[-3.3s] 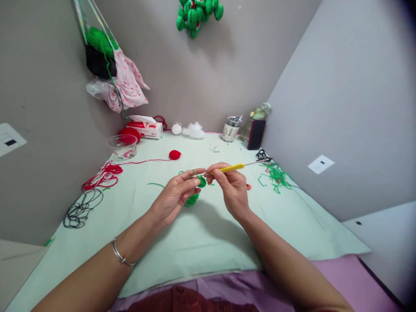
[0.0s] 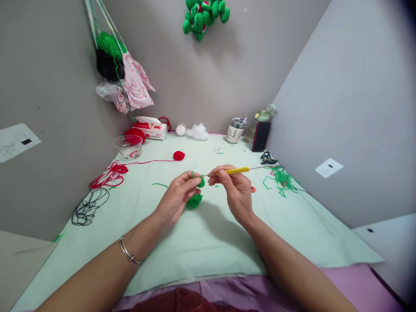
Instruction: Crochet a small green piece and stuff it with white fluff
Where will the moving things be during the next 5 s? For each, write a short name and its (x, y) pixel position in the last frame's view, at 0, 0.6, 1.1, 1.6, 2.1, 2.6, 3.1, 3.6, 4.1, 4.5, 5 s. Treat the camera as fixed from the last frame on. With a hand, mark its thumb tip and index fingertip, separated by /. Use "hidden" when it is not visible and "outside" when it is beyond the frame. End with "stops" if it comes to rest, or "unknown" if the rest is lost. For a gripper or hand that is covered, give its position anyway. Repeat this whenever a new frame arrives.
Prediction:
yellow-handled crochet hook: (237, 171) (235, 173) (233, 176) (235, 174) (231, 176) (235, 171) (237, 177) (243, 170) (228, 185) (234, 170) (238, 172)
left hand: (203, 177)/(199, 179) (205, 179)/(200, 181) (205, 180)/(203, 176) (207, 181)/(203, 165) (209, 181)/(202, 165) (207, 179)/(203, 163) (204, 179)/(201, 163) (205, 176)/(205, 166) (206, 178)/(209, 171) (207, 179)/(208, 168) (206, 179)/(205, 168)
right hand: (220, 170)/(211, 176) (217, 173)/(209, 178) (215, 176)/(207, 180) (216, 174)/(208, 178) (213, 174)/(206, 176) (216, 171)/(209, 175) (220, 176)/(210, 179) (224, 169)/(214, 174) (213, 178)/(204, 176) (215, 171)/(209, 176) (219, 173)/(211, 179)

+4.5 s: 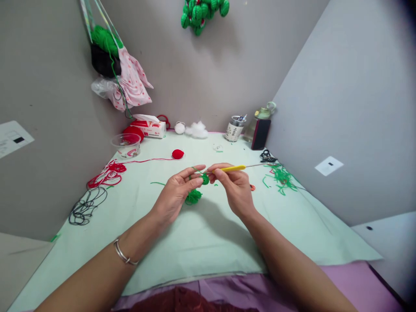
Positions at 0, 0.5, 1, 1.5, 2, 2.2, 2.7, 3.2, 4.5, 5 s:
yellow-handled crochet hook: (233, 168) (237, 170) (240, 169) (215, 195) (234, 166) (235, 163) (232, 176) (236, 167) (233, 167) (229, 172)
left hand: (206, 178)/(207, 167) (204, 178)/(204, 166) (204, 176)/(205, 166) (204, 178)/(206, 170) (206, 179)/(208, 169) (205, 178)/(206, 168) (203, 178)/(201, 166) (204, 176)/(205, 164) (203, 176)/(200, 161) (207, 179)/(207, 166)
right hand: (214, 170)/(208, 175) (218, 171)/(210, 177) (221, 171)/(211, 174) (207, 180)/(198, 180) (217, 167)/(210, 172) (222, 163)/(213, 170) (214, 177)/(204, 178) (219, 166)/(211, 173) (215, 170)/(207, 172) (211, 171)/(206, 174)

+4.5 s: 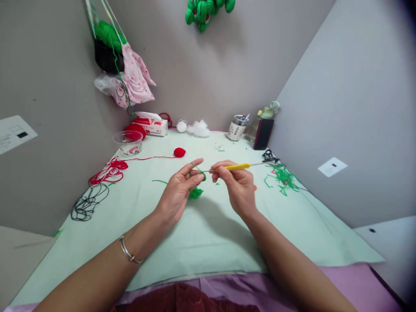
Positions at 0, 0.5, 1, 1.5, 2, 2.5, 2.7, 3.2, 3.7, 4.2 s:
yellow-handled crochet hook: (237, 166) (233, 171) (242, 163) (235, 181) (238, 168) (241, 166) (237, 167) (240, 169) (247, 167) (235, 179)
left hand: (205, 175)/(203, 160) (209, 178)/(210, 164) (207, 177)/(207, 163) (208, 178)/(204, 162) (210, 176)/(210, 162) (205, 174)/(206, 162) (207, 176)/(209, 164) (205, 176)/(206, 164) (205, 174)/(209, 163) (205, 174)/(209, 167)
right hand: (218, 168)/(209, 171) (215, 170)/(208, 173) (227, 164)/(217, 171) (216, 179)/(205, 179) (220, 168)/(212, 172) (222, 166)/(214, 170) (218, 168)/(211, 172) (223, 168)/(213, 173) (227, 167)/(217, 170) (217, 174)/(209, 172)

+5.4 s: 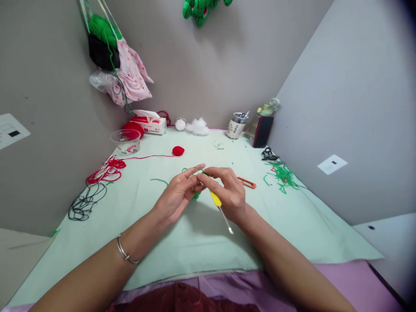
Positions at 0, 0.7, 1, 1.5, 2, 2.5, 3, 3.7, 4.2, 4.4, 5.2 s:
yellow-handled crochet hook: (215, 198) (242, 163) (235, 165) (236, 160) (238, 162) (238, 171) (240, 164) (233, 175) (238, 166) (242, 163) (245, 164)
right hand: (210, 180)/(198, 179) (222, 164)/(213, 166) (216, 165)/(209, 171) (226, 158)/(219, 166) (221, 163)/(212, 167) (218, 171)/(208, 172) (221, 164)/(213, 169) (210, 173)/(202, 173) (218, 166)/(211, 169) (223, 164)/(215, 167) (227, 163)/(218, 168)

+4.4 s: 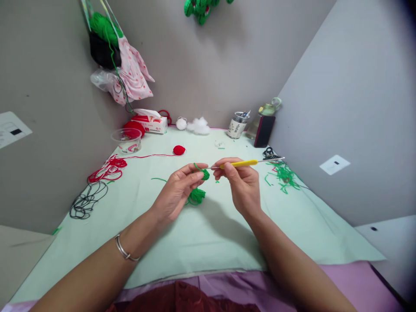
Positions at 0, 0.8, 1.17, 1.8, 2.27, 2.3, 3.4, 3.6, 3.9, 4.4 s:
yellow-handled crochet hook: (244, 163) (246, 164) (244, 164) (240, 161) (236, 163) (236, 163) (239, 177) (248, 161) (236, 166) (242, 162)
right hand: (224, 163)/(216, 166) (228, 162)/(219, 168) (225, 164)/(217, 170) (226, 160)/(218, 170) (222, 164)/(214, 171) (221, 165)/(213, 171) (218, 174)/(209, 170) (231, 161)/(223, 165) (217, 167)/(210, 171) (226, 162)/(216, 170)

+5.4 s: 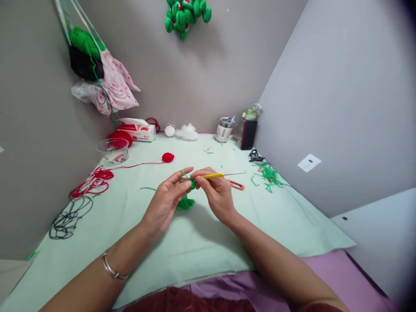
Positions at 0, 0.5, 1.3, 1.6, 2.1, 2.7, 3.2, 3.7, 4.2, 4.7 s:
yellow-handled crochet hook: (213, 176) (207, 178) (205, 178) (204, 177) (198, 176) (200, 174) (199, 172) (208, 160) (220, 159) (214, 134)
small green crochet piece: (192, 184) (190, 184) (189, 183) (189, 183) (187, 186) (191, 185) (187, 182) (190, 173) (192, 157) (193, 142)
left hand: (194, 180)/(194, 169) (192, 178)/(192, 172) (190, 180)/(193, 183) (190, 179)/(195, 183) (188, 182)/(192, 183) (194, 179)/(193, 181) (188, 177)/(189, 182) (195, 170)/(194, 164) (200, 143)/(206, 144) (194, 138)/(196, 135)
right hand: (197, 177)/(191, 180) (193, 178)/(187, 178) (192, 176)/(186, 174) (191, 178)/(184, 175) (188, 177)/(182, 176) (189, 174)/(186, 181) (189, 174)/(184, 178) (193, 165)/(190, 166) (206, 153)/(197, 138) (201, 134)/(197, 136)

